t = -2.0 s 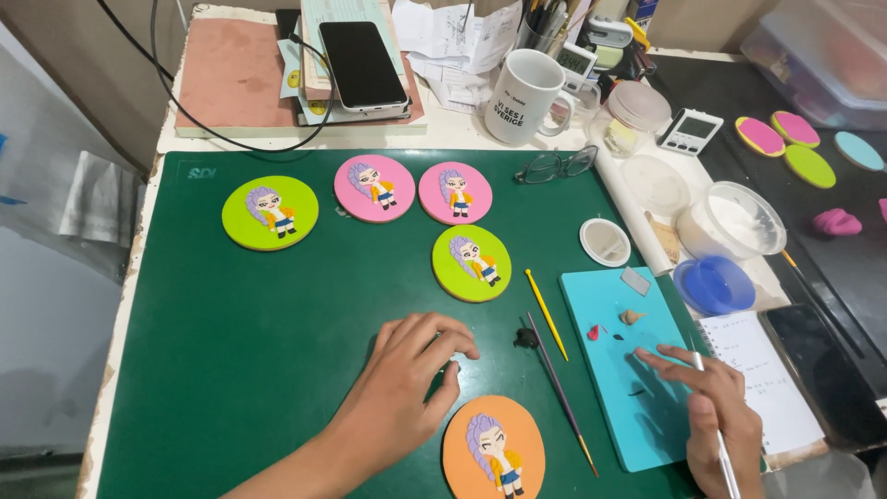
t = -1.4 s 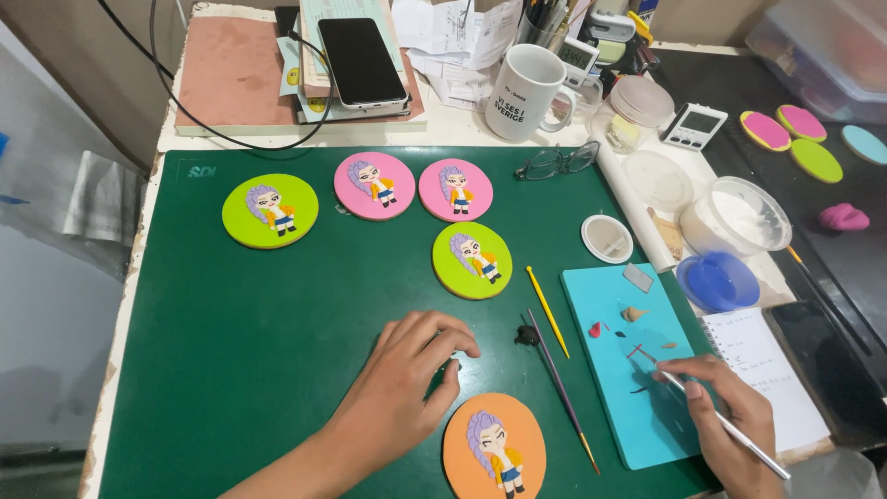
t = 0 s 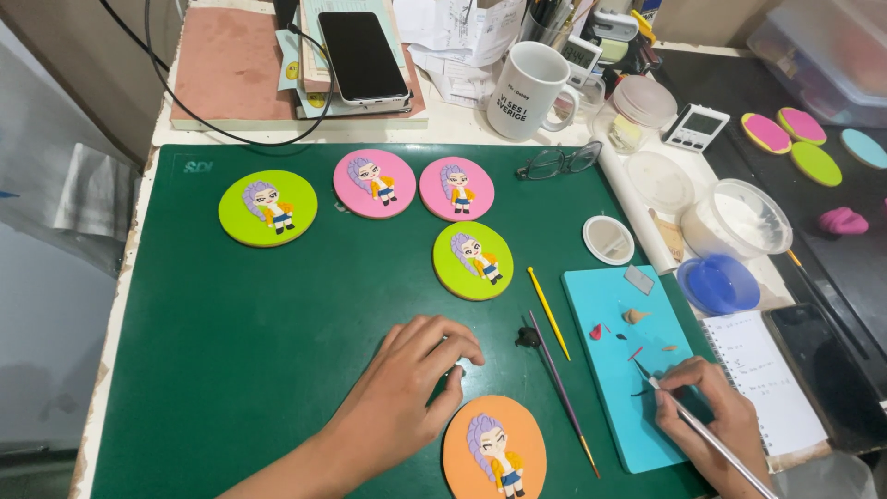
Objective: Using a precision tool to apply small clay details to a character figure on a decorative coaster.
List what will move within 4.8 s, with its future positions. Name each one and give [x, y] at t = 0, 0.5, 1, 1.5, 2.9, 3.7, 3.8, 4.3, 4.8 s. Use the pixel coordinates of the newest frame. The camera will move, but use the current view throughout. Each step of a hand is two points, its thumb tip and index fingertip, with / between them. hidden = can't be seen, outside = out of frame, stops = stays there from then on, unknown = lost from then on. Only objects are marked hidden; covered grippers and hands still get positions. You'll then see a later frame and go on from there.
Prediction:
silver craft knife: [704, 432] [703, 432] [707, 424] [566, 473] [511, 474] [519, 470] [524, 468] [576, 453] [610, 449]
left hand: [453, 374]/[473, 369] [453, 375]/[472, 370] [466, 386]/[480, 377] [480, 428]/[478, 431] [483, 461]/[478, 453] [482, 454]/[470, 457] [482, 456]/[468, 458] [481, 449]/[489, 445] [493, 414]/[486, 412]
right hand: [654, 398]/[662, 392] [653, 398]/[656, 392] [660, 396]/[657, 388] [552, 463]/[556, 479] [521, 449]/outside [511, 458]/[530, 498] [511, 467]/outside [552, 456]/[525, 459] [548, 438]/[560, 455]

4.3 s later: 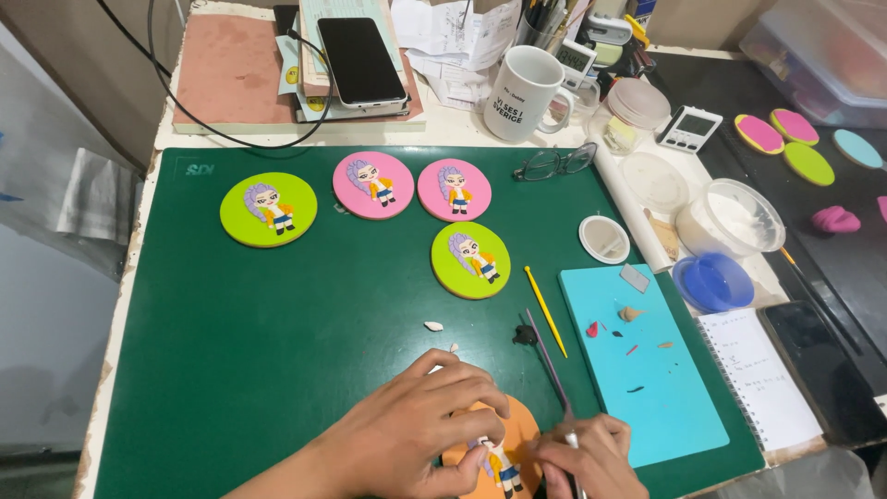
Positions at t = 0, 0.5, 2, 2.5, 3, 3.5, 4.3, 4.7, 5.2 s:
silver craft knife: [574, 450] [607, 447] [558, 453] [569, 451] [553, 454] [563, 452] [571, 454] stops
left hand: [479, 446]/[487, 442] [491, 412]/[484, 410] [488, 436]/[487, 430] [489, 439]/[487, 430] [487, 435]/[481, 430] [487, 434]/[479, 433] [488, 426]/[479, 430] [490, 421]/[476, 426] [489, 419]/[473, 426]
right hand: [550, 453]/[524, 457] [546, 436]/[558, 453] [528, 497]/[520, 472] [539, 490]/[531, 462] [549, 496]/[517, 482] outside/[523, 467] [543, 493]/[529, 469] [549, 495]/[529, 475] [544, 489]/[528, 474]

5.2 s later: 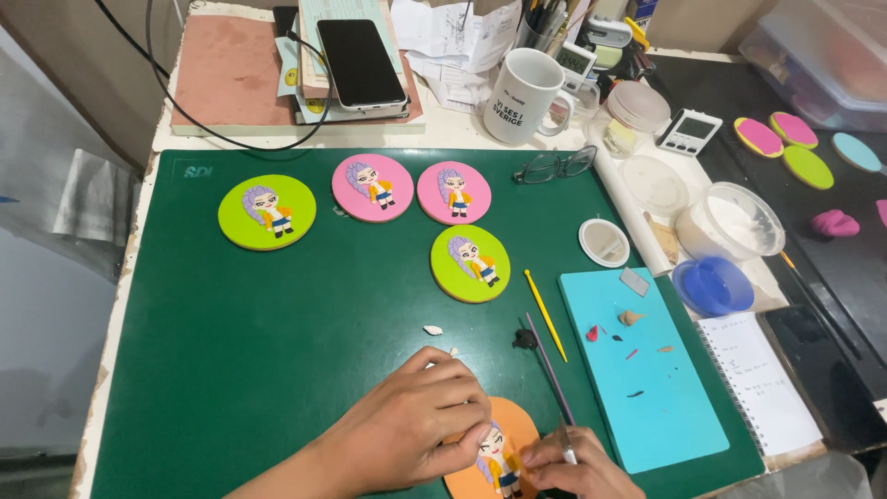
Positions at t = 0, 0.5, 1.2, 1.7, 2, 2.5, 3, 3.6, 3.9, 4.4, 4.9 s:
silver craft knife: [571, 457] [570, 457] [569, 458] [666, 431] [687, 423] [564, 390] [528, 383] [521, 363] [519, 358] [520, 355] [523, 341]
small white clay piece: [432, 330] [432, 330] [432, 330] [432, 330] [431, 332] [439, 342] [464, 356] [463, 348] [465, 345] [463, 337] [463, 335]
left hand: [490, 422]/[474, 430] [491, 422]/[477, 430] [491, 421]/[480, 422] [475, 392]/[464, 402] [417, 340]/[441, 336] [436, 348]/[430, 342] [460, 360]/[457, 356] [461, 344]/[456, 358] [473, 352]/[457, 358] [459, 336]/[450, 350] [453, 331]/[441, 340]
right hand: [544, 493]/[528, 477] [536, 490]/[521, 475] [535, 490]/[523, 479] [637, 398]/[605, 395] [634, 384]/[632, 375] [516, 355]/[501, 344] [473, 366]/[471, 352] [462, 362]/[466, 342] [465, 357]/[469, 341] [465, 356]/[464, 341] [469, 345]/[467, 332]

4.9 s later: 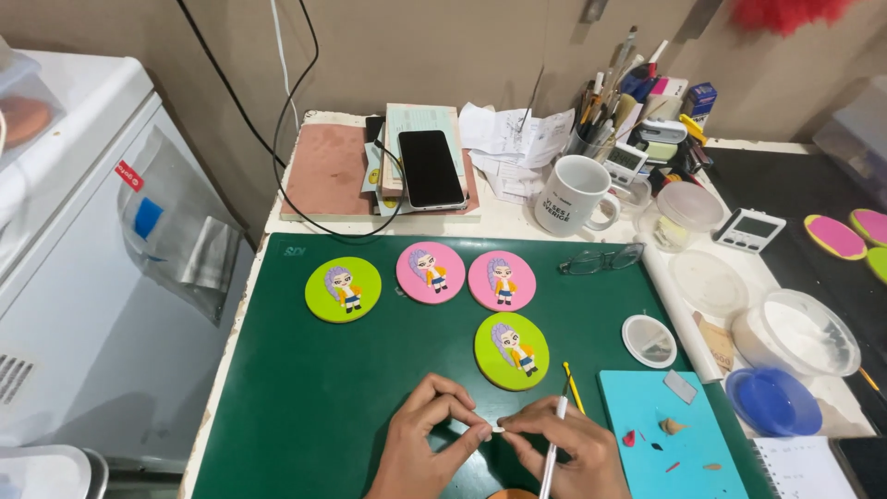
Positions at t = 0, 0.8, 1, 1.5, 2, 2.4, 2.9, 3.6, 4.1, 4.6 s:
small white clay piece: [496, 428] [503, 417] [499, 410] [491, 406] [486, 425] [488, 424] [482, 425] stops
left hand: [488, 422]/[477, 429] [504, 424]/[500, 424] [501, 420]/[498, 416] [492, 409]/[493, 406] [498, 432]/[503, 426] [499, 430]/[500, 427] stops

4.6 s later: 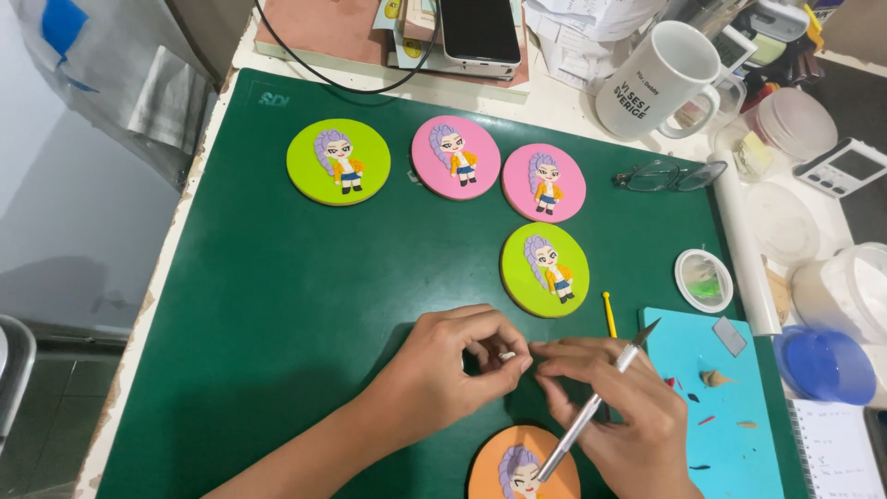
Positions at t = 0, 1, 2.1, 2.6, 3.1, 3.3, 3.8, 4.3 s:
silver craft knife: [595, 403] [613, 463] [590, 474] [600, 470] [636, 465] [616, 469] [611, 478] [613, 481]
right hand: [542, 375]/[540, 372] [544, 477]/[525, 464] [523, 491]/[502, 483] [520, 489]/[504, 474] [591, 498]/outside [569, 497]/outside outside outside

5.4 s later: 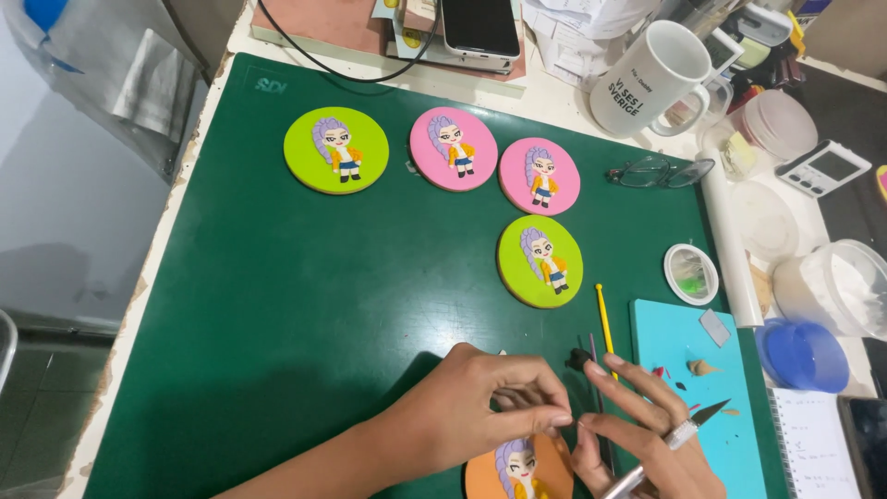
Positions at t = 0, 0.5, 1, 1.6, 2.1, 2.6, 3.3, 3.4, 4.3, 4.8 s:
silver craft knife: [657, 455] [648, 447] [650, 443] [647, 440] [644, 442] [652, 445] [644, 445] [646, 443] [643, 443] [630, 443]
left hand: [564, 419]/[560, 412] [561, 419]/[560, 413] [562, 417]/[557, 422] [557, 416]/[558, 419] [558, 413]/[559, 413] [552, 412]/[558, 413] [547, 417]/[546, 422] [547, 415]/[546, 421] [550, 413]/[548, 416] [549, 395]/[546, 394]
right hand: [583, 431]/[582, 423] [575, 417]/[564, 413] [573, 421]/[559, 408] [577, 418]/[563, 424] [582, 410]/[563, 418] [587, 417]/[565, 416] [585, 423]/[561, 425] [579, 418]/[564, 422] [571, 411]/[567, 416] [569, 423]/[558, 423]

